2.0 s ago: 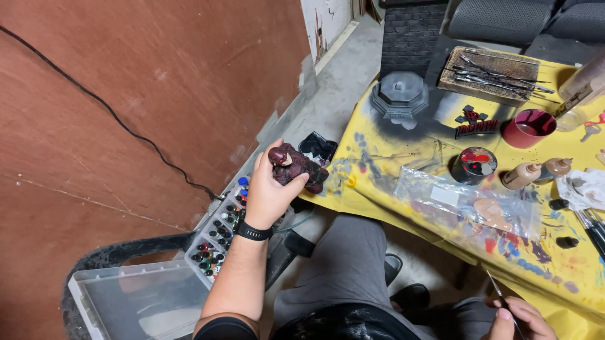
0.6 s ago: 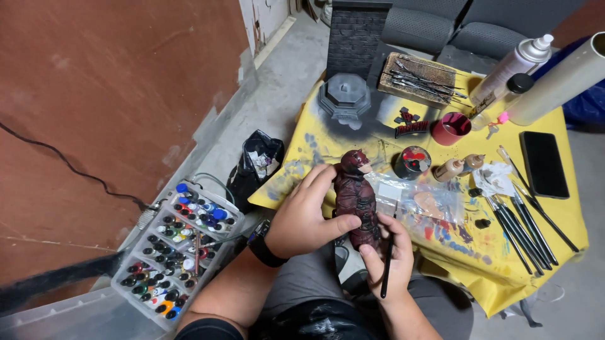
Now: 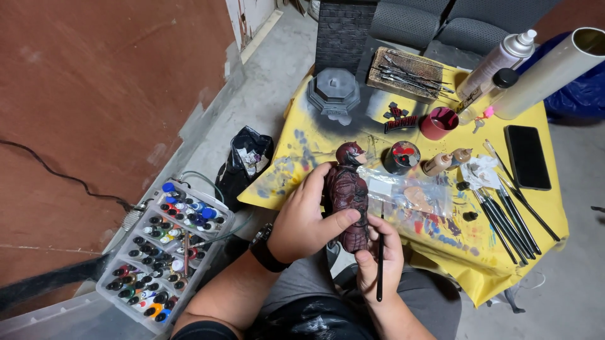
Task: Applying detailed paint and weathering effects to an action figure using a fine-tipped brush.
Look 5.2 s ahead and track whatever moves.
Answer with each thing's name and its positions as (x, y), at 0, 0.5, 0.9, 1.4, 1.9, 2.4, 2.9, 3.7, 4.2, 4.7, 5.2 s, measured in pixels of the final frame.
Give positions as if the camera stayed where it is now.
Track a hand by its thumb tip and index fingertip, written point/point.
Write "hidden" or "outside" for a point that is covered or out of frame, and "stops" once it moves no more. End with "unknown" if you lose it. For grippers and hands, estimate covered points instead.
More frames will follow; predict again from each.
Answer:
dark red Daredevil action figure: (348, 198) (348, 198) (345, 200) (339, 201) (343, 226) (348, 231) (348, 231) (367, 240) stops
black fine-tipped paintbrush: (380, 260) (381, 257) (378, 257) (386, 258) (466, 254) (447, 251) (453, 251) (447, 277) (451, 271) (440, 265) (423, 293)
left hand: (356, 213)/(335, 165) (347, 205)/(339, 167) (349, 203)/(346, 170) (346, 205)/(342, 169) (353, 242)/(351, 199) (360, 246)/(358, 210) (360, 245)/(358, 208) (377, 260)/(380, 217) (377, 261)/(378, 217) (378, 261)/(377, 215) (375, 263)/(380, 212)
right hand: (362, 255)/(370, 217) (358, 258)/(374, 221) (341, 257)/(375, 225) (353, 265)/(386, 223) (450, 236)/(457, 231) (432, 233)/(432, 229) (441, 233)/(441, 228) (431, 274)/(438, 264) (440, 271)/(442, 259) (418, 248)/(424, 245) (392, 267)/(402, 266)

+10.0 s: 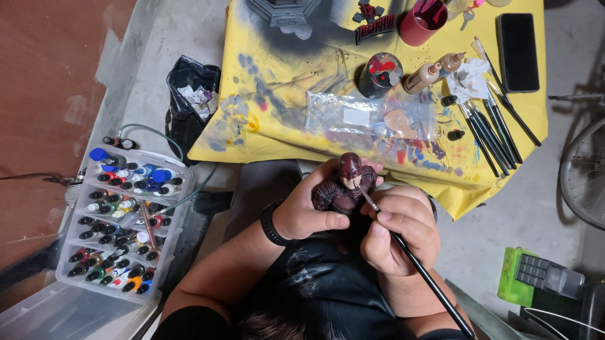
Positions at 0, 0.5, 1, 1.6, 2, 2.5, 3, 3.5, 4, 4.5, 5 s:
dark red Daredevil action figure: (343, 193) (342, 192) (343, 188) (343, 186) (343, 186) (343, 186) (343, 186) (349, 186) (347, 184) (347, 178) (346, 178)
black fine-tipped paintbrush: (411, 257) (412, 255) (400, 259) (399, 257) (402, 256) (401, 255) (402, 255) (420, 241) (418, 226) (409, 219) (406, 215)
left hand: (351, 224)/(366, 156) (352, 224)/(368, 154) (335, 219)/(369, 152) (336, 218)/(368, 151) (337, 218)/(368, 151) (336, 215)/(368, 150) (338, 216)/(368, 150) (365, 207)/(356, 153) (363, 200)/(342, 149) (359, 195)/(343, 144) (360, 193)/(343, 144)
right hand: (375, 222)/(382, 218) (375, 223)/(381, 219) (364, 222)/(366, 216) (360, 220)/(362, 211) (365, 219)/(364, 209) (362, 216)/(363, 208) (365, 216)/(365, 208) (392, 217)/(399, 209) (399, 201)/(405, 195) (386, 190)/(394, 186) (386, 188)/(393, 184)

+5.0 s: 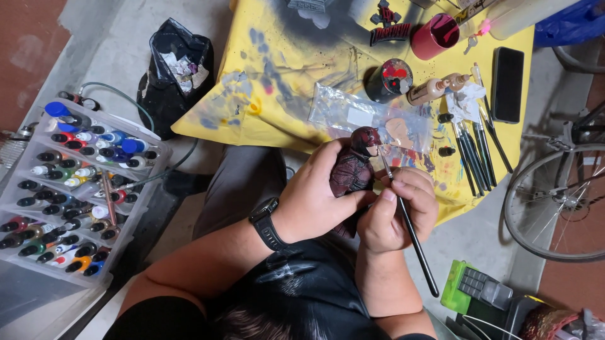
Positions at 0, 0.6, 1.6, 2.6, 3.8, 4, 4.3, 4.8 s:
black fine-tipped paintbrush: (407, 221) (414, 224) (416, 232) (412, 236) (411, 236) (411, 236) (414, 234) (413, 239)
left hand: (365, 193)/(355, 141) (365, 195)/(355, 143) (369, 205)/(365, 149) (367, 204)/(365, 149) (367, 202)/(365, 148) (366, 202)/(366, 149) (366, 205)/(367, 150) (360, 208)/(362, 151)
right hand: (391, 191)/(397, 188) (400, 200)/(404, 195) (399, 209)/(402, 205) (392, 212)/(396, 205) (393, 209)/(397, 203) (393, 209)/(397, 203) (397, 212)/(400, 206) (391, 210)/(394, 205)

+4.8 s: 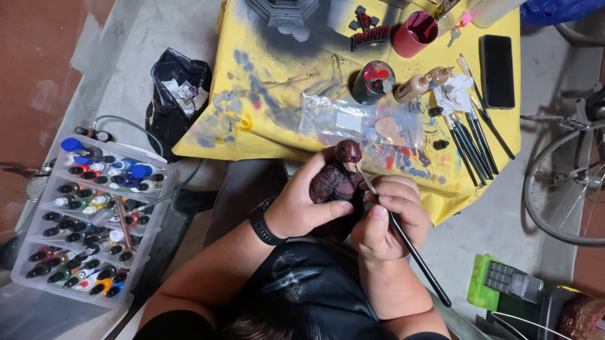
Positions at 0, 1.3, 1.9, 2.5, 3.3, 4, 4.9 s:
dark red Daredevil action figure: (337, 184) (334, 187) (334, 186) (334, 186) (333, 188) (324, 182) (336, 187)
black fine-tipped paintbrush: (403, 234) (399, 237) (400, 237) (401, 237) (413, 236) (425, 177) (416, 246)
left hand: (351, 208)/(348, 153) (348, 207)/(348, 146) (348, 208)/(348, 147) (347, 208)/(347, 148) (347, 207)/(348, 153) (342, 202)/(336, 148) (341, 219)/(350, 156)
right hand: (378, 208)/(382, 203) (374, 208)/(378, 204) (374, 209)/(379, 204) (377, 210)/(380, 204) (388, 215)/(392, 208) (408, 158)/(408, 156) (389, 227)/(390, 222)

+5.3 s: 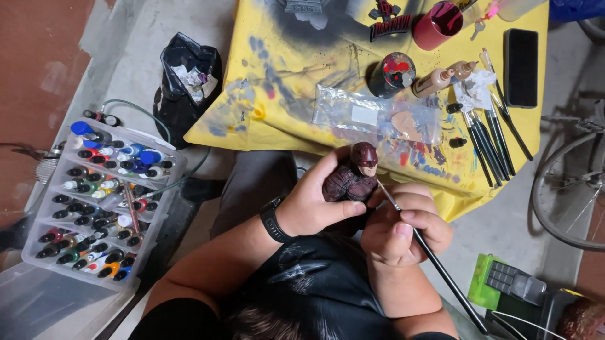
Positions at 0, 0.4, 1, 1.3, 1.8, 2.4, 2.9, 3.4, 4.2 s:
black fine-tipped paintbrush: (427, 249) (429, 254) (428, 253) (428, 253) (429, 252) (424, 255) (424, 252) (439, 252) (424, 251)
right hand: (404, 225)/(403, 218) (406, 226)/(406, 221) (401, 223)/(400, 218) (401, 223)/(401, 219) (404, 224)/(402, 219) (396, 223)/(396, 218) (396, 220)/(396, 217) (408, 216)/(405, 213) (393, 217)/(392, 213)

